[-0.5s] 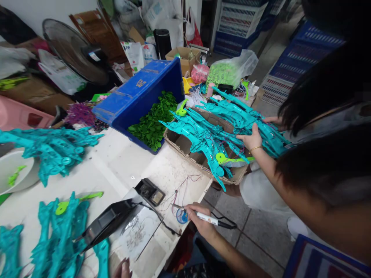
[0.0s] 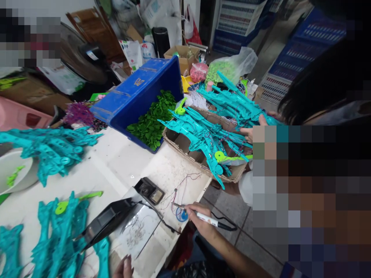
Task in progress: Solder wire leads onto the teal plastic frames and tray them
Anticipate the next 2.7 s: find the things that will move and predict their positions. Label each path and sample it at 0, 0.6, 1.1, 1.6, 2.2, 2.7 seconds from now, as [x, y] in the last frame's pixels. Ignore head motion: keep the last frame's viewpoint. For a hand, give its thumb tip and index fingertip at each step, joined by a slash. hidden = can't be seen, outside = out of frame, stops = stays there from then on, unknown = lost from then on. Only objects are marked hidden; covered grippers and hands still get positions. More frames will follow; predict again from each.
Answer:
white-handled soldering iron: [203, 217] [208, 219] [216, 226] [215, 224] [214, 225] [212, 224]
teal plastic frame: [198, 139] [198, 139] [200, 140] [192, 147] [192, 148] [196, 145]
right hand: [189, 208]/[183, 210] [194, 209]/[189, 210] [203, 213]/[197, 214] [201, 212]/[196, 214] [200, 214]/[194, 217] [198, 213]/[193, 215]

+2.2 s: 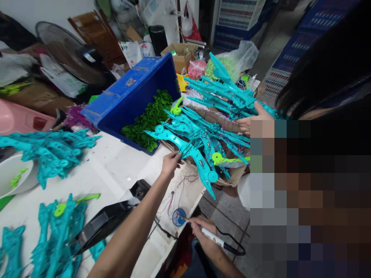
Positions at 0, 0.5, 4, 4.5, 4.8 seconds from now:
white-handled soldering iron: [209, 234] [207, 232] hidden [193, 238] [195, 238]
left hand: [184, 151]/[183, 153] [184, 151]/[184, 154] [176, 151]/[174, 147] [173, 154]/[174, 148] [180, 153]/[180, 149]

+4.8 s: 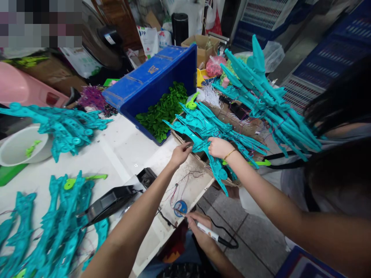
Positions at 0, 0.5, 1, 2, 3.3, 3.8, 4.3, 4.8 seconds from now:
white-handled soldering iron: [203, 229] [205, 231] [178, 248] outside [160, 263] [180, 238] [191, 242] [207, 248]
teal plastic frame: [201, 142] [201, 142] [201, 142] [201, 142] [201, 142] [201, 142] [193, 148] [191, 145]
left hand: [191, 147]/[190, 143] [196, 150]/[193, 142] [191, 168]/[188, 152] outside outside [109, 241]/[116, 219] [190, 156]/[193, 158] [183, 144]/[187, 150]
right hand: [202, 144]/[207, 145] [209, 146]/[216, 144] unknown

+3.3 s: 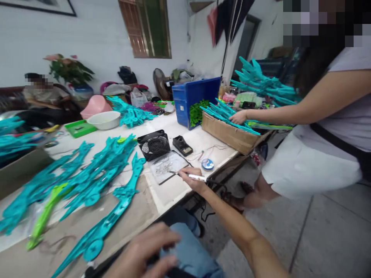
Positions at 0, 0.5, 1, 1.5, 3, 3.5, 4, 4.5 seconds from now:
white-handled soldering iron: [193, 177] [212, 159] [224, 151] [239, 141] hidden [233, 138] [234, 147] [235, 155]
teal plastic frame: [229, 121] [229, 121] [217, 122] [215, 122] [190, 121] [192, 120] [185, 123] [188, 120]
left hand: [179, 254]/[187, 241] [171, 125]/[168, 131] [221, 100]/[221, 108] [216, 98]/[216, 108] [180, 95]/[185, 100] [182, 93]/[185, 100] [187, 93]/[187, 104] [194, 88]/[193, 100]
right hand: [181, 171]/[178, 175] [200, 154]/[197, 156] unknown

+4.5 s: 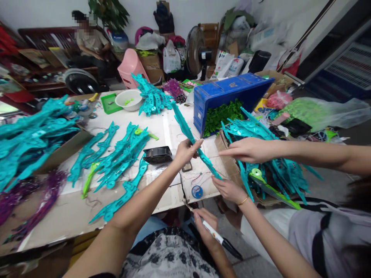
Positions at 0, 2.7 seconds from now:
teal plastic frame: [195, 145] [128, 157]
left hand: [204, 138]/[199, 146] [107, 132]/[115, 132]

